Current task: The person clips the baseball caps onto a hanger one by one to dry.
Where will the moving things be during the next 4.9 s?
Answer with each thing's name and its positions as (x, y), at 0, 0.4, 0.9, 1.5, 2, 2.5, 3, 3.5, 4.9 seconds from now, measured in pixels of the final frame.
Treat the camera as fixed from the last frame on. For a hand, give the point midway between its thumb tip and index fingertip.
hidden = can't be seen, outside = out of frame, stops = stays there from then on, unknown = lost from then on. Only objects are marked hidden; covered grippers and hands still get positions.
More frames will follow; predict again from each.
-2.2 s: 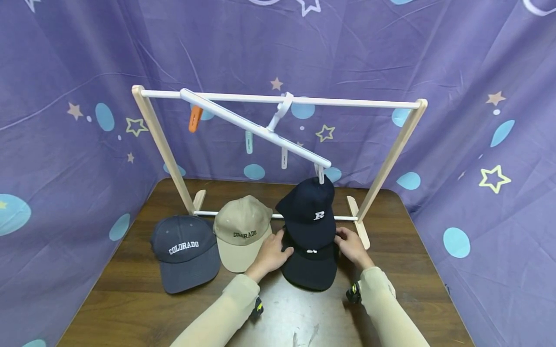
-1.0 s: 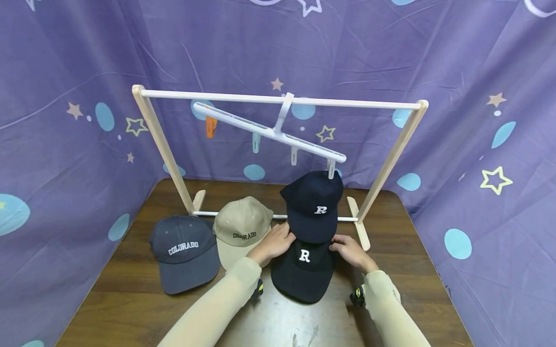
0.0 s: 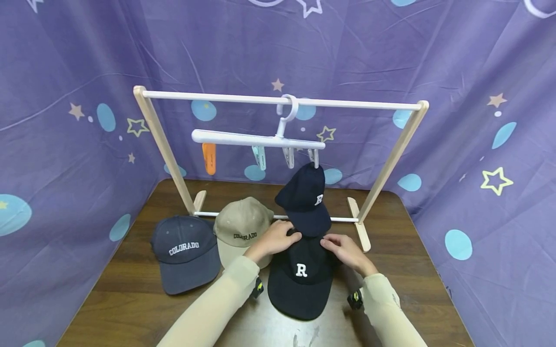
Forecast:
black baseball cap with white R: (301, 276) (301, 280) (299, 283) (296, 284) (295, 287) (295, 285) (296, 268) (292, 257) (286, 233)
left hand: (291, 235) (292, 239) (290, 242) (289, 244) (287, 248) (288, 248) (287, 237) (284, 231) (274, 208)
right hand: (314, 242) (314, 246) (313, 249) (310, 249) (309, 253) (310, 253) (311, 242) (311, 238) (305, 214)

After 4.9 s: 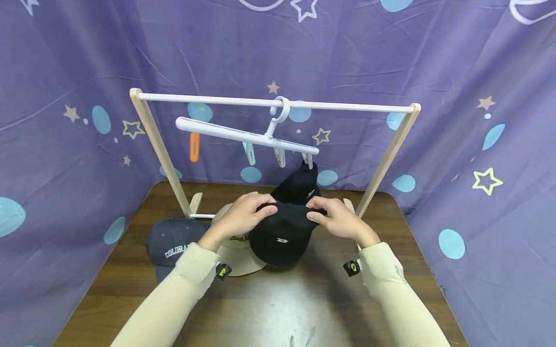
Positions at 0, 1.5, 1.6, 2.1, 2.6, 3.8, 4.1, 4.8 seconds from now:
black baseball cap with white R: (282, 234) (278, 213) (277, 213) (273, 209) (272, 207) (272, 207) (272, 207) (268, 208)
left hand: (270, 209) (267, 179) (266, 177) (265, 173) stops
right hand: (301, 215) (290, 186) (290, 185) (287, 183) (286, 180) (283, 178) (284, 174) (272, 147)

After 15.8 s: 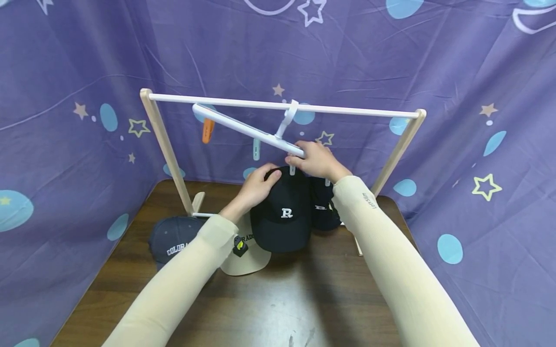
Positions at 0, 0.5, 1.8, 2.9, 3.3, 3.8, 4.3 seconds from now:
left hand: (275, 171) (275, 172) (266, 172) (248, 171) (241, 174) (235, 180) (233, 186)
right hand: (284, 159) (288, 158) (289, 155) (300, 156) (302, 163) (299, 177) (292, 188)

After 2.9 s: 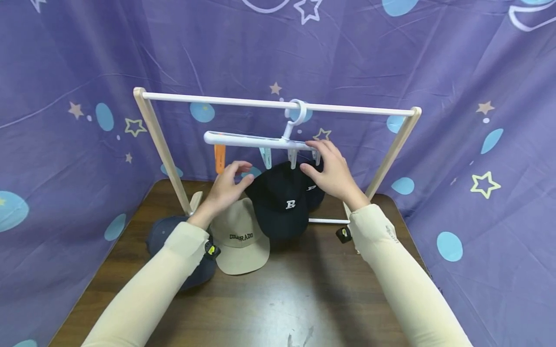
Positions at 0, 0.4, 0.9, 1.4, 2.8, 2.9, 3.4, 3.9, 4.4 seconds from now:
left hand: (246, 170) (238, 173) (233, 179) (230, 185) (228, 200) (228, 200) (229, 203) (229, 208) (225, 208)
right hand: (297, 154) (299, 162) (296, 176) (289, 187) (275, 207) (274, 208) (269, 213) (266, 219) (266, 222)

